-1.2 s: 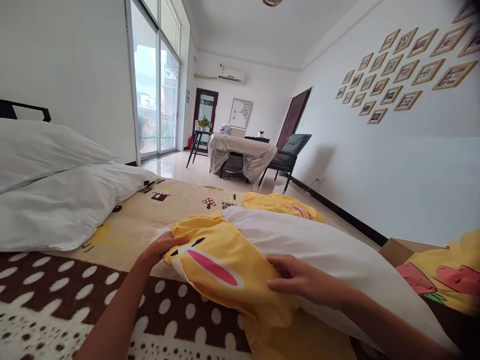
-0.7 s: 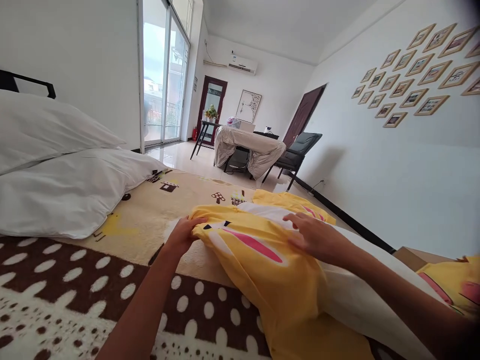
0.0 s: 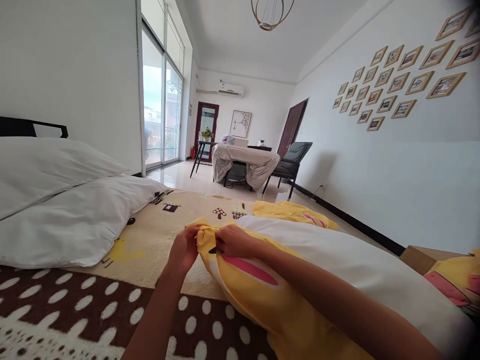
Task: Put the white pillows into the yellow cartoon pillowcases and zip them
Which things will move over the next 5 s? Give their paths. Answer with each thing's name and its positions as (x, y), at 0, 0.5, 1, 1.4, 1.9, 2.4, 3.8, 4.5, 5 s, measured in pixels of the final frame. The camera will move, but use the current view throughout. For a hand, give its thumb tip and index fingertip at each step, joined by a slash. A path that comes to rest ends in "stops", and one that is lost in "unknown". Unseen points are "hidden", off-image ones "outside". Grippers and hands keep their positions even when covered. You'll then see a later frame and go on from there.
yellow cartoon rabbit pillowcase: (261, 290) (269, 289) (274, 291) (278, 294) (277, 289) (274, 289) (279, 290) (273, 296) (271, 305)
left hand: (199, 228)/(201, 225) (226, 229)/(226, 241) (232, 230)/(230, 237) (234, 233)/(231, 238) (237, 233)/(236, 237) (234, 232)/(232, 240) (251, 279)/(239, 287) (235, 234)/(234, 245) (229, 243)/(228, 246)
right hand: (219, 246)/(219, 248) (224, 230)/(227, 232) (235, 230)/(241, 239) (235, 240)/(241, 244) (238, 233)/(238, 232) (246, 227)/(253, 232) (251, 227)/(249, 231) (238, 241)/(239, 244) (241, 256)/(241, 263)

